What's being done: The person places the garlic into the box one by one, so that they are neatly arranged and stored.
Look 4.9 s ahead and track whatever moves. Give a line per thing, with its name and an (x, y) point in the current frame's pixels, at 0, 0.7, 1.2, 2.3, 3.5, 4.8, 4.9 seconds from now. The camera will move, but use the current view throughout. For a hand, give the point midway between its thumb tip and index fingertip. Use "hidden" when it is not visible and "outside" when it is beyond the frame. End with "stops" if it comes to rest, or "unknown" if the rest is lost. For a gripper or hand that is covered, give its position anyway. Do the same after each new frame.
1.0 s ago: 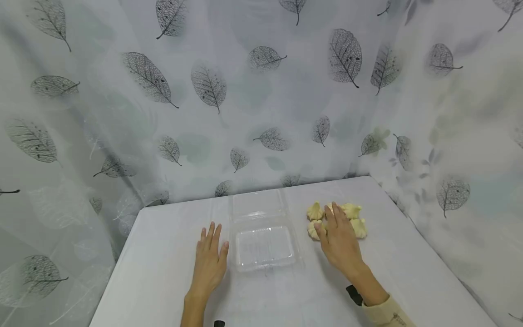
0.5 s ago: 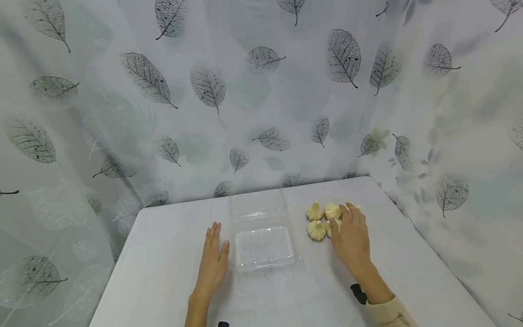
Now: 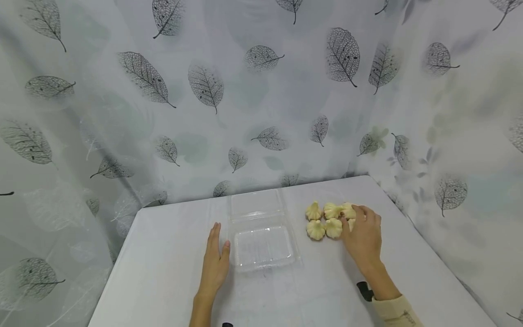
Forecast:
garlic bulb: (351, 224) (351, 224) (351, 227) (349, 222) (337, 213) (315, 213) (314, 213)
right hand: (352, 214) (363, 217) (362, 220) (364, 215) (353, 207) (329, 207) (328, 207)

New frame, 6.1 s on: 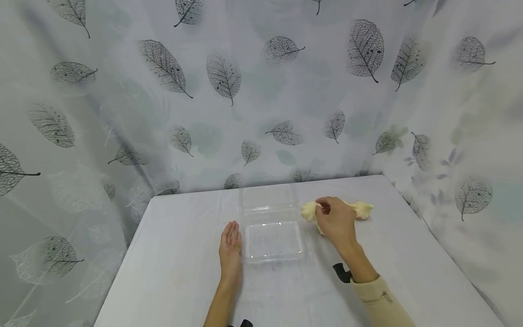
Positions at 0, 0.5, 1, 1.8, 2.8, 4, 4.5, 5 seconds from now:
garlic bulb: (309, 212) (304, 213) (296, 215) (289, 221) (289, 227) stops
right hand: (320, 205) (313, 206) (306, 209) (299, 214) (297, 217) (295, 218) (303, 215) (316, 213)

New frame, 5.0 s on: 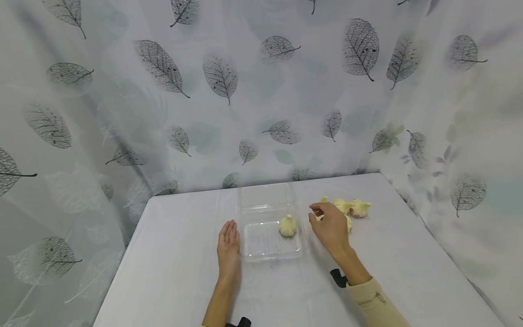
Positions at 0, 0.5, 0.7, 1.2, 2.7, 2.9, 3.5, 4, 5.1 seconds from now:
garlic bulb: (349, 224) (349, 224) (349, 224) (349, 224) (339, 224) (339, 223) (337, 219) (334, 217) (317, 219)
right hand: (313, 211) (330, 213) (332, 214) (338, 217) (343, 217) (345, 215) (345, 211) (343, 208) (325, 208)

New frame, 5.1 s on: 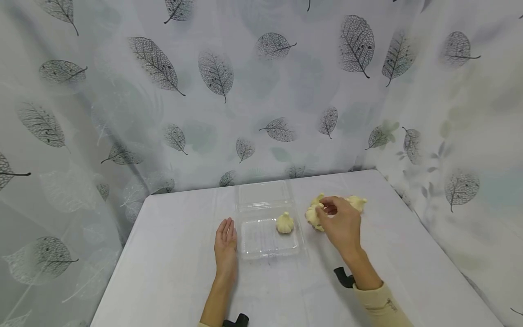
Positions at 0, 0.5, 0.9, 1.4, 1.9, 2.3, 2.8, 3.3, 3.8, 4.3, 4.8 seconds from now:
garlic bulb: (313, 215) (305, 218) (300, 220) (293, 222) (283, 225) (278, 225) (271, 224) (266, 224) (265, 228) (262, 224) (261, 222)
right hand: (322, 205) (313, 208) (306, 210) (299, 213) (290, 216) (284, 217) (277, 217) (272, 218) (270, 218) (270, 217) (277, 213)

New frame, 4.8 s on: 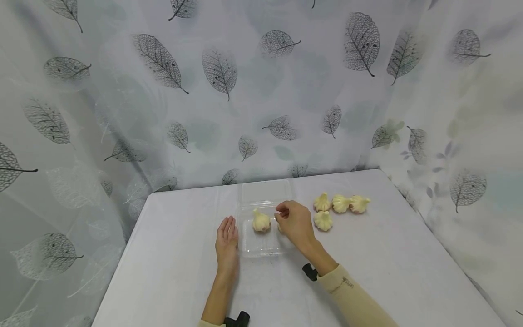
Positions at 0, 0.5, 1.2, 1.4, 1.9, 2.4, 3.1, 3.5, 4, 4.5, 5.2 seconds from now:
garlic bulb: (323, 221) (323, 221) (323, 221) (323, 221) (321, 221) (321, 221) (319, 215) (314, 211) (306, 208) (300, 208) (291, 208)
right hand: (279, 212) (298, 209) (318, 209) (321, 210) (324, 215) (326, 214) (325, 208) (322, 203) (313, 200) (306, 201) (298, 200)

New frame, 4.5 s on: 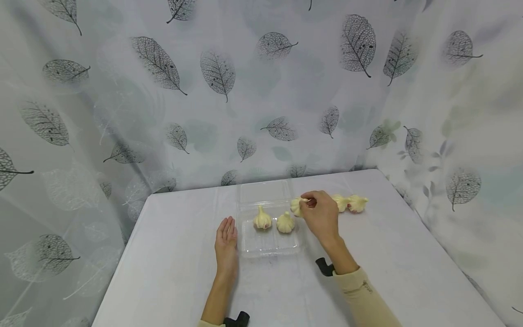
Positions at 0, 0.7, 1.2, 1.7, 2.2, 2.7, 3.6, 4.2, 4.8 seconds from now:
garlic bulb: (297, 207) (289, 207) (279, 210) (269, 211) (259, 214) (252, 216) (246, 221) (247, 223) (250, 224)
right hand: (304, 200) (296, 200) (287, 202) (276, 204) (265, 207) (257, 208) (251, 213) stops

